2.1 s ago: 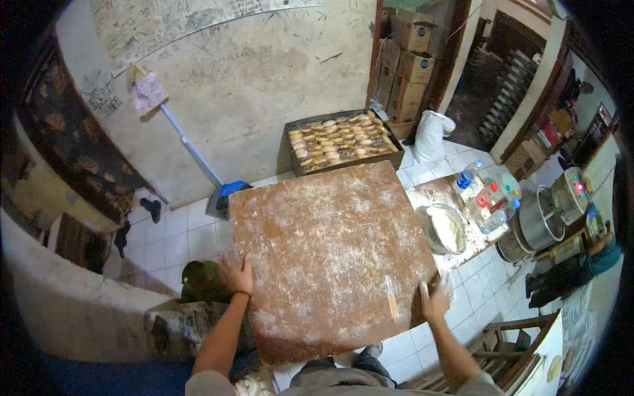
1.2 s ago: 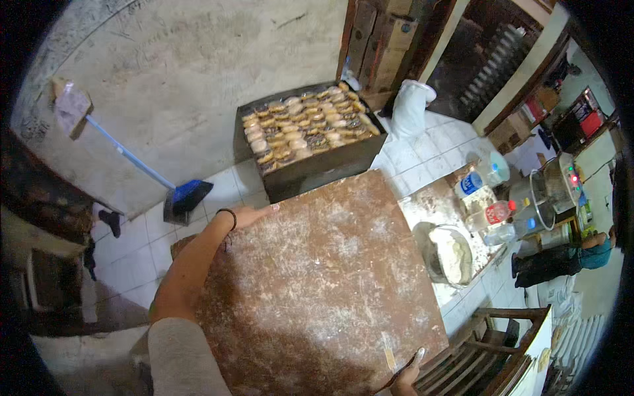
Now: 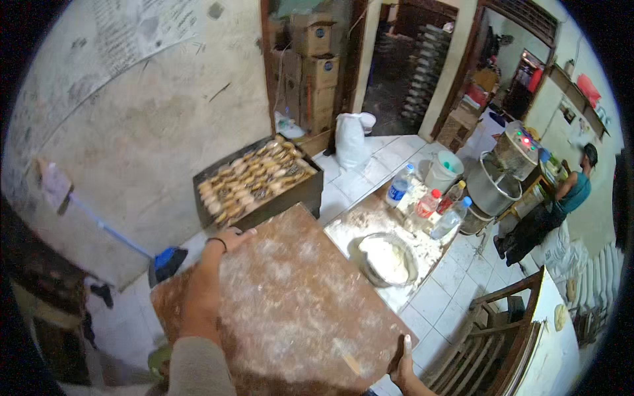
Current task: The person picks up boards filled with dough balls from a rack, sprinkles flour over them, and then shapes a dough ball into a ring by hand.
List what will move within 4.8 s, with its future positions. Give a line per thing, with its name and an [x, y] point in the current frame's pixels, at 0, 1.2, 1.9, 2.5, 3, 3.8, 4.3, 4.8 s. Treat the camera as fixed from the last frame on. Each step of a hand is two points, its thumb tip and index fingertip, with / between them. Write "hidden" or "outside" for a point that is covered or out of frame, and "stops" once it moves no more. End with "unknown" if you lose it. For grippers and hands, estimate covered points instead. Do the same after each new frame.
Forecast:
floury brown wooden board: [282, 312] [272, 326] [280, 307] [273, 331] [264, 327] [268, 337] [277, 342] [484, 352]
left hand: [252, 229]/[235, 243] [331, 241]/[317, 223] unknown
right hand: [406, 337]/[392, 335] [397, 333]/[391, 329] [404, 315]/[411, 307] [366, 283]/[375, 289] [377, 289]/[383, 301] [383, 317]/[388, 313] [402, 327]/[407, 323] [548, 368]/[544, 361]

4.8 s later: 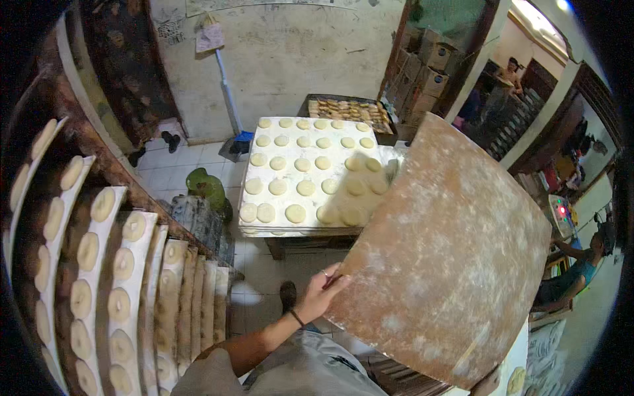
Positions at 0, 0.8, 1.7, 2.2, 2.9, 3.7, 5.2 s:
floury brown wooden board: [451, 252] outside [505, 304] stops
pale dough piece: hidden [382, 214] [382, 214] [382, 214] [382, 214] [381, 213] [380, 195]
left hand: [348, 279]/[349, 265] [426, 363]/[430, 356] [390, 389]/[400, 394] [374, 229]/[389, 230] [420, 167]/[450, 172] [403, 196]/[408, 191] [375, 176]/[378, 180]
right hand: [499, 364]/[496, 363] outside [409, 307]/[408, 303] [364, 282]/[363, 281] [403, 260]/[402, 259] [380, 216]/[386, 211] [388, 198]/[382, 202]

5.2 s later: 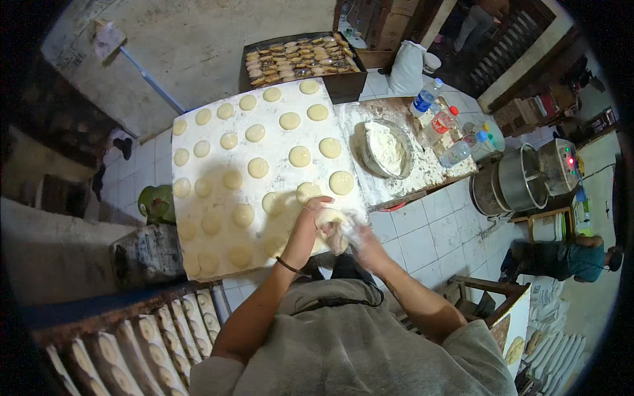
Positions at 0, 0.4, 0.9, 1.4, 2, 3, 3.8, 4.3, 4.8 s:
pale dough piece: [332, 226] [330, 227] [333, 232] [338, 236] [345, 225] hidden [343, 222] stops
pale dough piece: hidden hidden hidden hidden hidden hidden [309, 239] [318, 239] [313, 260]
left hand: [315, 210]/[324, 205] [302, 204]/[313, 207] [305, 204]/[316, 209] [318, 214]/[325, 218] [337, 215]/[333, 212] [380, 151]/[374, 141] [308, 225]/[300, 209] [308, 246]/[299, 227] [304, 267]/[295, 250]
right hand: [346, 222]/[339, 223] [339, 225]/[337, 234] [349, 226]/[339, 230] [356, 220]/[340, 231] [357, 222]/[353, 223] [383, 148]/[382, 150] [334, 167]/[330, 164] [325, 245]/[323, 239] [315, 262]/[314, 253]

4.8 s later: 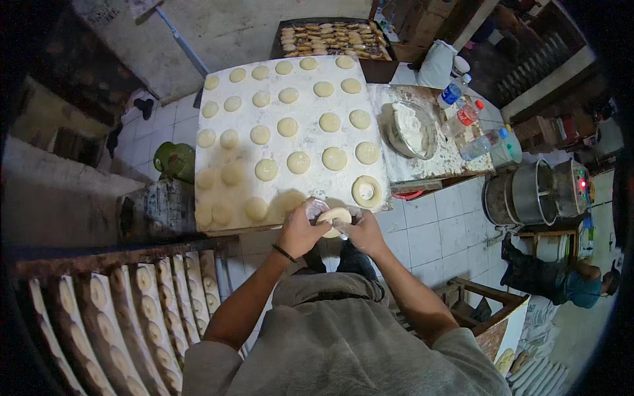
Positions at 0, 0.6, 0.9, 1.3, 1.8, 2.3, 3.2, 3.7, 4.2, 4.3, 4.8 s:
pale dough piece: [334, 221] [335, 225] [346, 222] [367, 246] [381, 251] [339, 234] [334, 194] stops
pale dough piece: [290, 204] [290, 204] [290, 204] [290, 204] [290, 204] [290, 204] [326, 212] [363, 250] [378, 262] [380, 263] [361, 254]
left hand: [326, 224]/[319, 206] [322, 206]/[332, 195] [329, 210]/[336, 200] [359, 227]/[370, 224] [371, 233]/[373, 225] [333, 208]/[340, 204] [316, 213]/[310, 198] [359, 253]/[356, 235] [370, 250]/[375, 245] [371, 251]/[376, 247] [341, 234]/[349, 235]
right hand: [335, 224]/[335, 215] [350, 222]/[356, 201] [355, 224]/[355, 205] [383, 236]/[374, 242] [392, 246]/[388, 255] [351, 216]/[340, 219] [332, 221]/[331, 213] [370, 250]/[372, 233] [395, 264]/[392, 248] [403, 248]/[398, 236] [383, 236]/[371, 247]

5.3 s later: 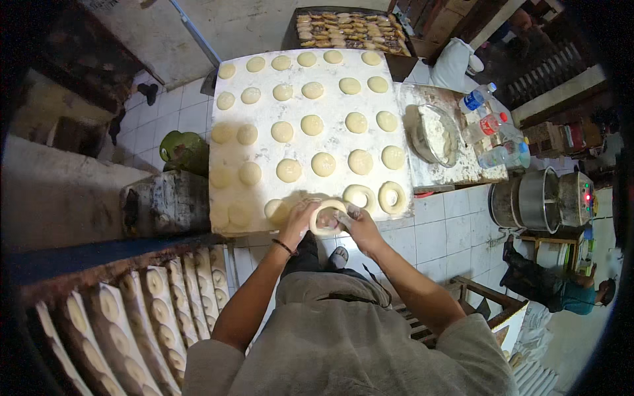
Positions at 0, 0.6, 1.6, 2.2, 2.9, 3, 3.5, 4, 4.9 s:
pale dough piece: [329, 218] [324, 206] stops
pale dough piece: [323, 164] [341, 174] [397, 269] [389, 272] [342, 208] [343, 189] [327, 164] stops
pale dough piece: [361, 161] [361, 161] [361, 161] [361, 161] [361, 161] [361, 161] [360, 160] [373, 186] [402, 265]
left hand: [318, 214]/[319, 206] [333, 177]/[330, 166] [385, 258]/[399, 254] [374, 256]/[385, 251] [324, 176]/[333, 177] [320, 168]/[331, 171] [317, 161]/[312, 152] [367, 193]/[367, 171] [402, 249]/[410, 243]
right hand: [334, 214]/[331, 207] [351, 189]/[350, 182] [406, 268]/[403, 253] [417, 259]/[400, 270] [367, 197]/[356, 214] [361, 176]/[347, 188] [352, 163]/[351, 155] [375, 191]/[372, 186] [425, 262]/[415, 253]

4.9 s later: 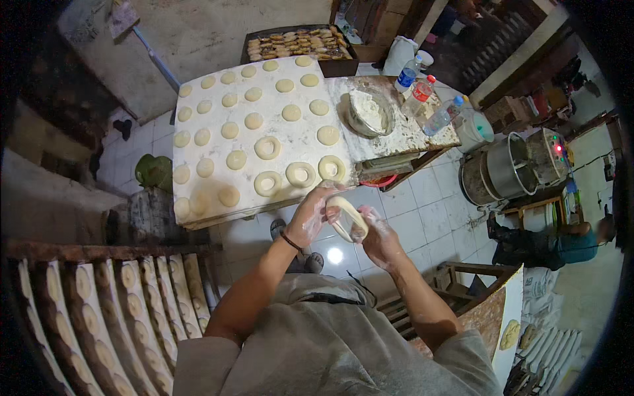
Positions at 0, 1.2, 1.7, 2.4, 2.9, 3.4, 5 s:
pale dough piece: [346, 219] [305, 160] [299, 140] stops
pale dough piece: [328, 135] [328, 135] [328, 134] [340, 180] [369, 199] [375, 204] [325, 128]
left hand: [330, 191]/[341, 189] [287, 129]/[298, 134] [289, 130]/[288, 127] [332, 175]/[329, 158] [350, 196]/[356, 189] [356, 188]/[362, 187] [256, 126]/[251, 115]
right hand: [367, 210]/[358, 208] [321, 144]/[307, 153] [324, 130]/[328, 124] [339, 182]/[339, 178] [389, 193]/[384, 184] [394, 192]/[382, 195] [344, 137]/[341, 135]

